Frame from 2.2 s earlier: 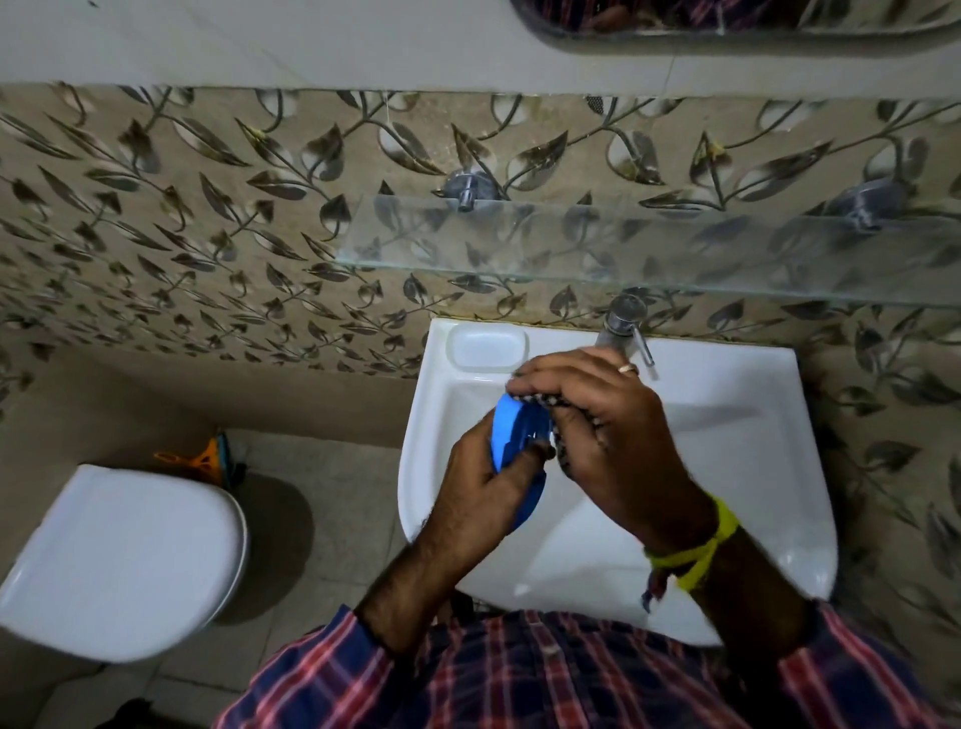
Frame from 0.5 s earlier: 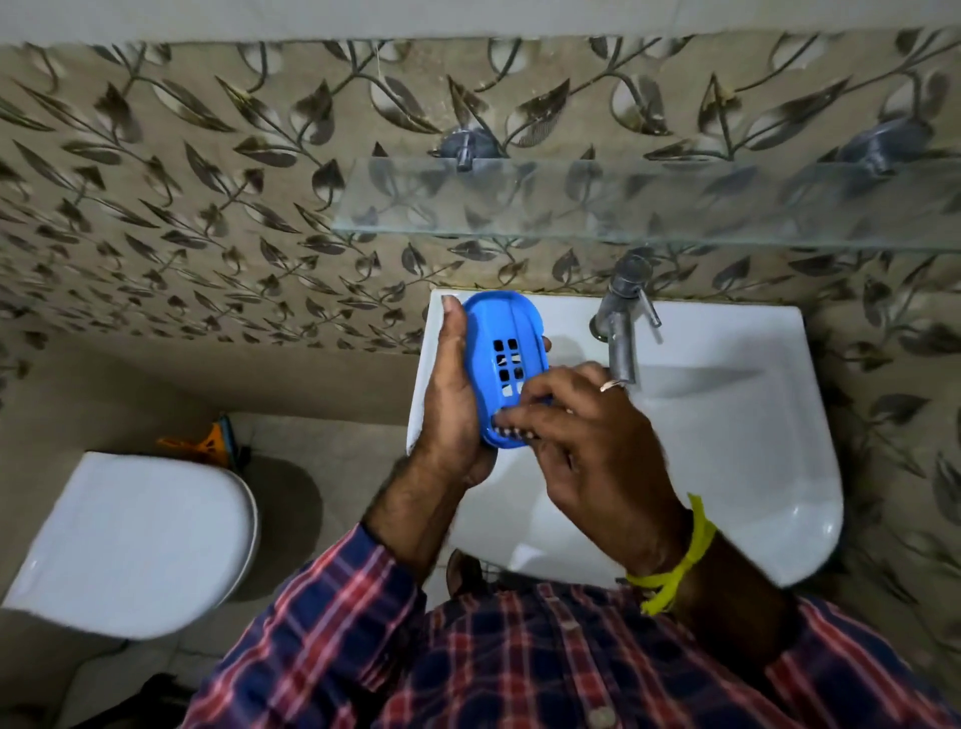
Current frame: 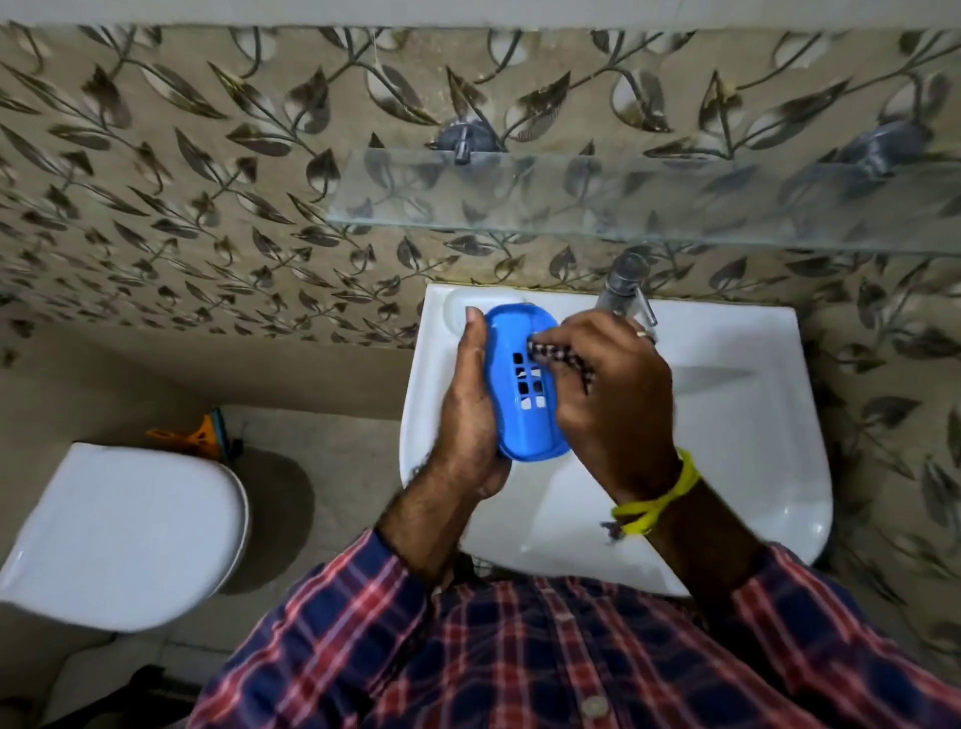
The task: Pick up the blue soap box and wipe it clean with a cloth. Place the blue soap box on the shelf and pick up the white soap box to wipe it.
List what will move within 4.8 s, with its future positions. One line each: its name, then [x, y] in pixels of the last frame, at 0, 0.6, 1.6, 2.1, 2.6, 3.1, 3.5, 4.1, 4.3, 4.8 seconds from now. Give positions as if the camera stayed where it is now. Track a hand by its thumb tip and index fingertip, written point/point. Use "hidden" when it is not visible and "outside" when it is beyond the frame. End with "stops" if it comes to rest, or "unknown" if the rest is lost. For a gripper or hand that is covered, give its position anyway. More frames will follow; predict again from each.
blue soap box base: [526, 382] [528, 390] [516, 379] [518, 380] [519, 370] [548, 346] [604, 285] [596, 186] stops
black and white checkered cloth: [563, 358] [532, 352] [556, 432] [546, 443] [567, 421] [654, 451] [647, 458] [667, 425] [665, 425] [640, 424]
left hand: [477, 315]/[557, 340] [507, 316]/[561, 334] [482, 312]/[522, 333] [496, 312]/[525, 342] [476, 302]/[514, 327] [532, 358]/[508, 341] [584, 307]/[538, 292] [620, 201]/[530, 195] [625, 201]/[516, 187] [455, 324]/[458, 344]
right hand: [564, 356]/[544, 344] [548, 343]/[530, 338] [543, 436]/[537, 432] [521, 444]/[514, 441] [528, 429]/[538, 416] [604, 387]/[610, 374] [624, 391]/[632, 379] [648, 357]/[667, 346] [650, 357]/[665, 346] [625, 360]/[639, 354]

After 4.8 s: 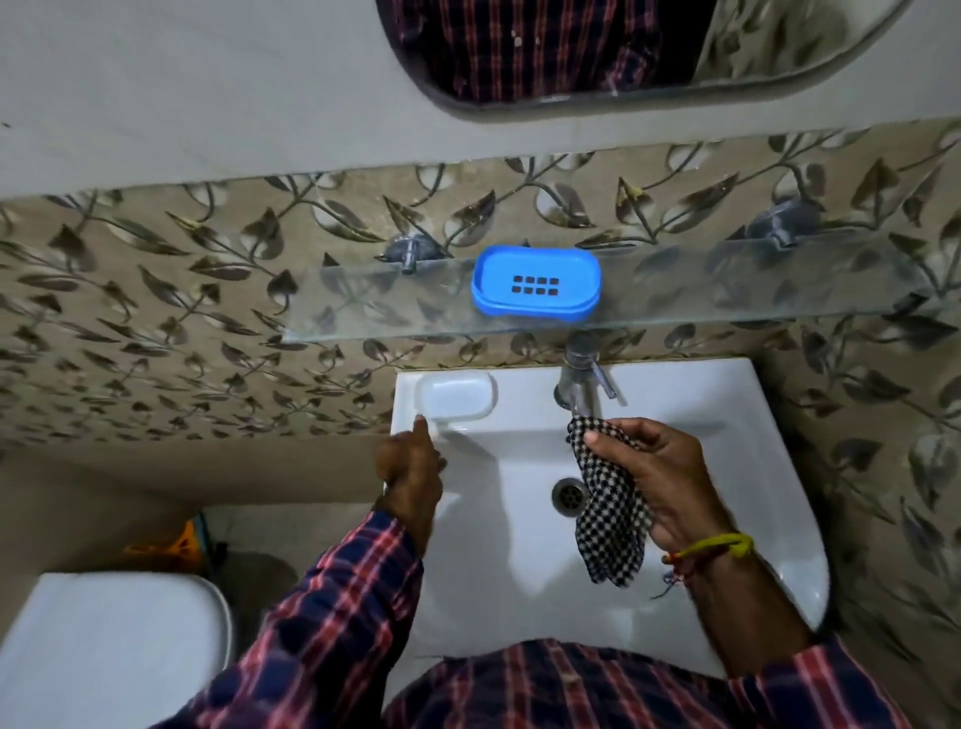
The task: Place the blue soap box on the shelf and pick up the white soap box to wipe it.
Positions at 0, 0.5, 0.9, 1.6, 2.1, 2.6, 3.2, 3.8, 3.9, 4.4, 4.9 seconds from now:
white soap box lid: [455, 395] [453, 403] [498, 423] [582, 481] [567, 483] [573, 494] [575, 471] [569, 478] [574, 495] [534, 499] [522, 503]
black and white checkered cloth: [608, 504] [633, 532] [634, 529] [595, 515] [574, 534] [602, 546] [603, 566] [604, 547] [614, 548] [579, 567] [568, 565]
left hand: [423, 413]/[427, 432] [438, 413]/[441, 428] [463, 419]/[455, 425] [554, 430]/[544, 393] [539, 437]/[554, 416] [541, 431]/[567, 410] [543, 413]/[572, 400] [525, 420]/[521, 380] [557, 474]/[550, 412] [502, 439]/[536, 423] [478, 425]/[533, 436]
right hand: [584, 439]/[597, 431] [613, 465]/[624, 460] [612, 460]/[628, 455] [553, 440]/[565, 431] [544, 452]/[536, 438] [549, 456]/[542, 451] [540, 494]/[528, 488] [550, 465]/[549, 459] [564, 455]/[557, 450] [526, 487]/[508, 466] [507, 495]/[495, 487]

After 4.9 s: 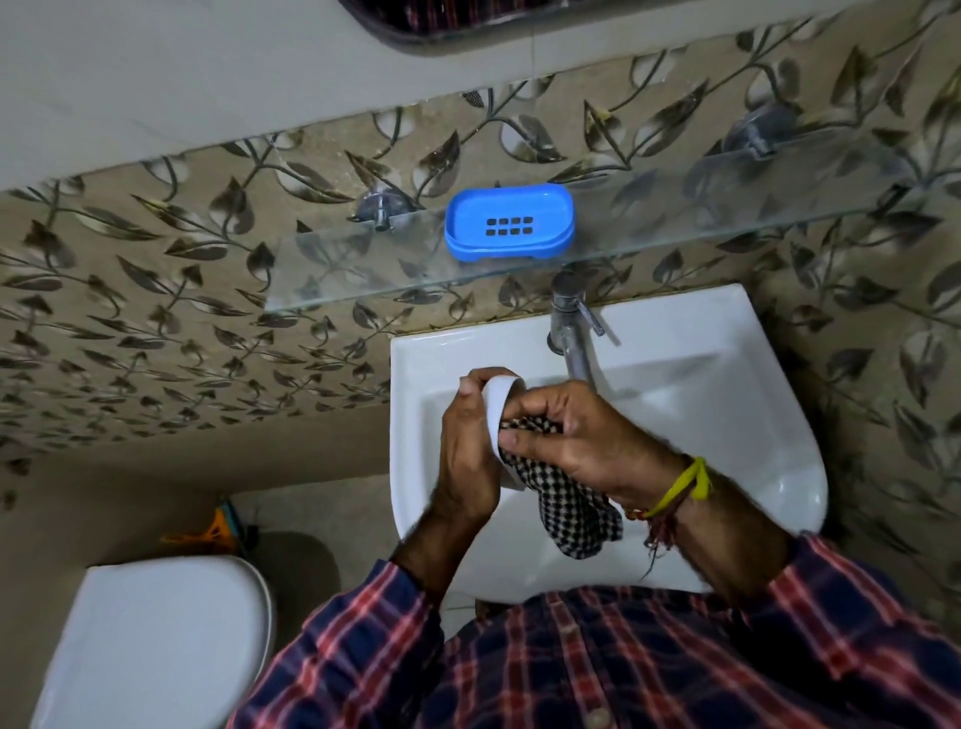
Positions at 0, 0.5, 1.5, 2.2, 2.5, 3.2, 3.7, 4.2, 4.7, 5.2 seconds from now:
white soap box lid: [503, 427] [521, 423] [504, 415] [531, 439] [514, 439] [508, 438] [490, 421] [488, 419] [495, 418] [503, 417]
black and white checkered cloth: [565, 493] [572, 465] [522, 476] [551, 403] [520, 398] [503, 428] [489, 468] [489, 482] [497, 416] [497, 378]
left hand: [464, 370]/[521, 376] [496, 382]/[513, 356] [469, 362]/[516, 378] [496, 396]/[545, 394] [483, 393]/[541, 381] [470, 391]/[523, 379] [441, 383]/[498, 369] [430, 372]/[504, 375] [446, 371]/[521, 373] [464, 368]/[528, 364]
right hand: [500, 434]/[489, 429] [519, 386]/[511, 386] [557, 466]/[522, 489] [538, 400]/[523, 394] [516, 393]/[511, 394] [524, 429]/[500, 425] [508, 469]/[480, 472] [523, 472]/[486, 486] [512, 419]/[487, 416] [513, 427]/[511, 392]

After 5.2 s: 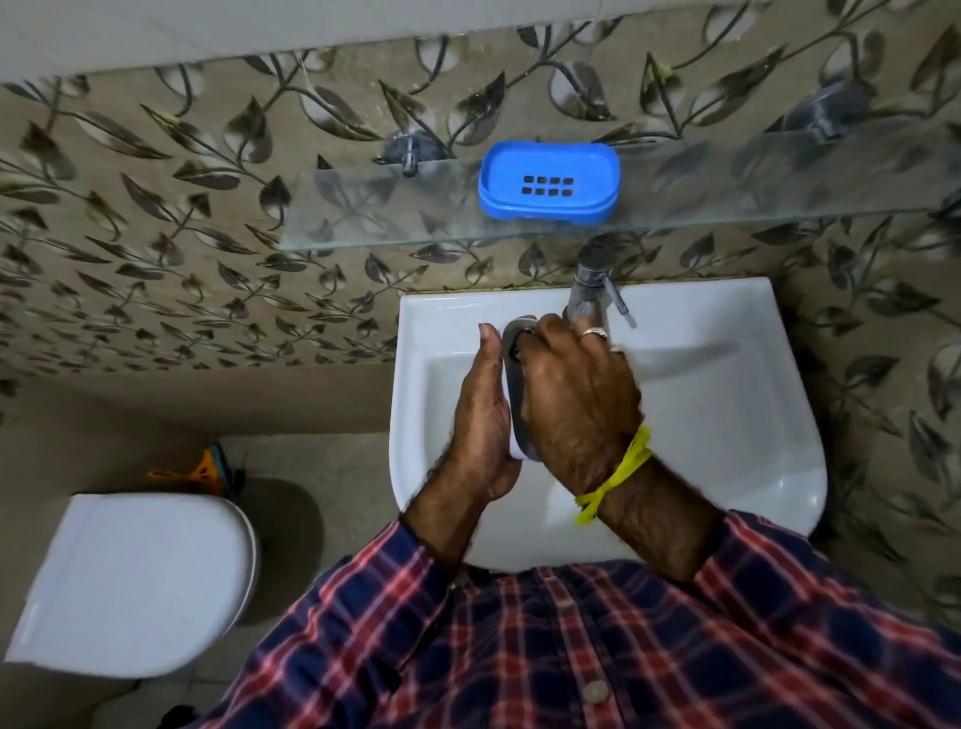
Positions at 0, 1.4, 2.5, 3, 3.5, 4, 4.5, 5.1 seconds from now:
white soap box lid: [518, 388] [504, 381] [509, 395] [523, 360] [504, 396] [474, 416] [465, 444] [450, 411]
black and white checkered cloth: [518, 347] [513, 417] [580, 414] [576, 338] [534, 366] [528, 414] [522, 420] [502, 388]
left hand: [484, 333]/[550, 336] [467, 321]/[524, 337] [517, 368]/[492, 302] [545, 395]/[521, 356] [516, 416]/[492, 380] [497, 437]/[463, 394] [485, 460]/[471, 423] [464, 429]/[435, 409]
right hand: [529, 399]/[531, 363] [536, 429]/[511, 418] [547, 441]/[535, 420] [565, 336]/[544, 305] [542, 369]/[496, 348] [509, 376]/[474, 360] [474, 425]/[460, 380] [492, 390]/[464, 357]

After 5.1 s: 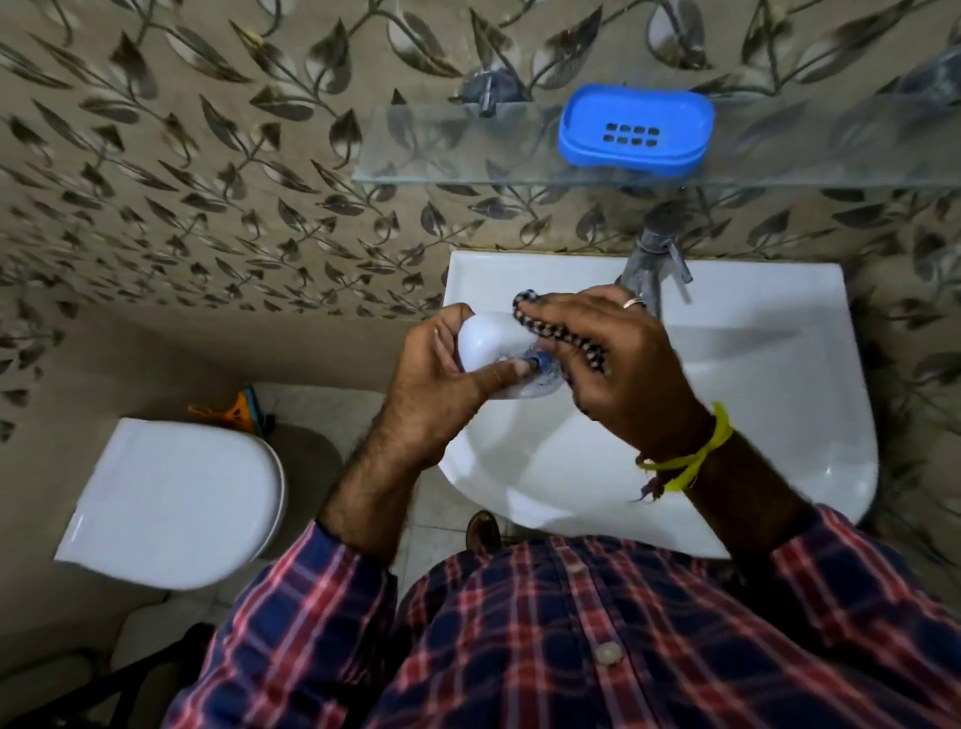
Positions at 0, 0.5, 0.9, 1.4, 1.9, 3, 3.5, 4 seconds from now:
white soap box lid: [508, 355] [504, 350] [526, 345] [533, 316] [521, 300] [539, 357] [545, 342] [526, 335]
black and white checkered cloth: [565, 335] [596, 360] [553, 309] [617, 342] [610, 370] [567, 343] [577, 321] [538, 368]
left hand: [521, 374]/[493, 351] [511, 370]/[485, 334] [555, 366]/[532, 336] [568, 333]/[552, 297] [541, 275]/[520, 261] [501, 294]/[553, 304] [504, 289]/[574, 307] [499, 273]/[526, 296]
right hand: [554, 337]/[530, 300] [555, 345]/[552, 297] [544, 315]/[510, 281] [592, 289]/[593, 249] [580, 316]/[578, 294] [551, 327]/[545, 299] [580, 313]/[563, 288] [566, 368]/[538, 349]

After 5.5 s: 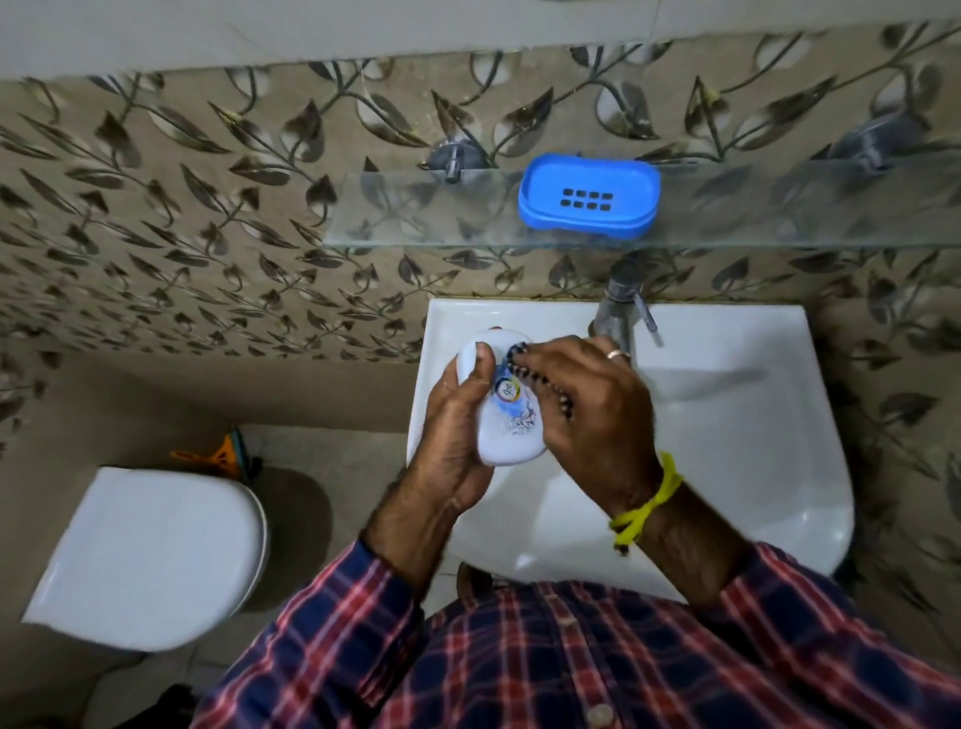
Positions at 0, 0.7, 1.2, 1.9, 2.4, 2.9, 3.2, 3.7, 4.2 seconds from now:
white soap box lid: [505, 395] [479, 373] [489, 390] [502, 423] [524, 406] [513, 410] [495, 392] [523, 364] [528, 386]
black and white checkered cloth: [538, 377] [511, 434] [495, 407] [500, 403] [573, 373] [575, 448] [563, 451] [585, 442] [617, 409]
left hand: [486, 350]/[516, 350] [459, 335]/[472, 324] [434, 344]/[516, 341] [472, 367]/[507, 358] [551, 414]/[525, 359] [539, 391]/[507, 352] [516, 362]/[476, 330] [538, 363]/[498, 328] [523, 369]/[544, 363]
right hand: [552, 376]/[524, 353] [534, 429]/[510, 414] [527, 402]/[497, 386] [526, 403]/[492, 375] [574, 370]/[550, 337] [560, 385]/[544, 361] [548, 395]/[538, 377] [584, 390]/[576, 377] [597, 352]/[598, 334]

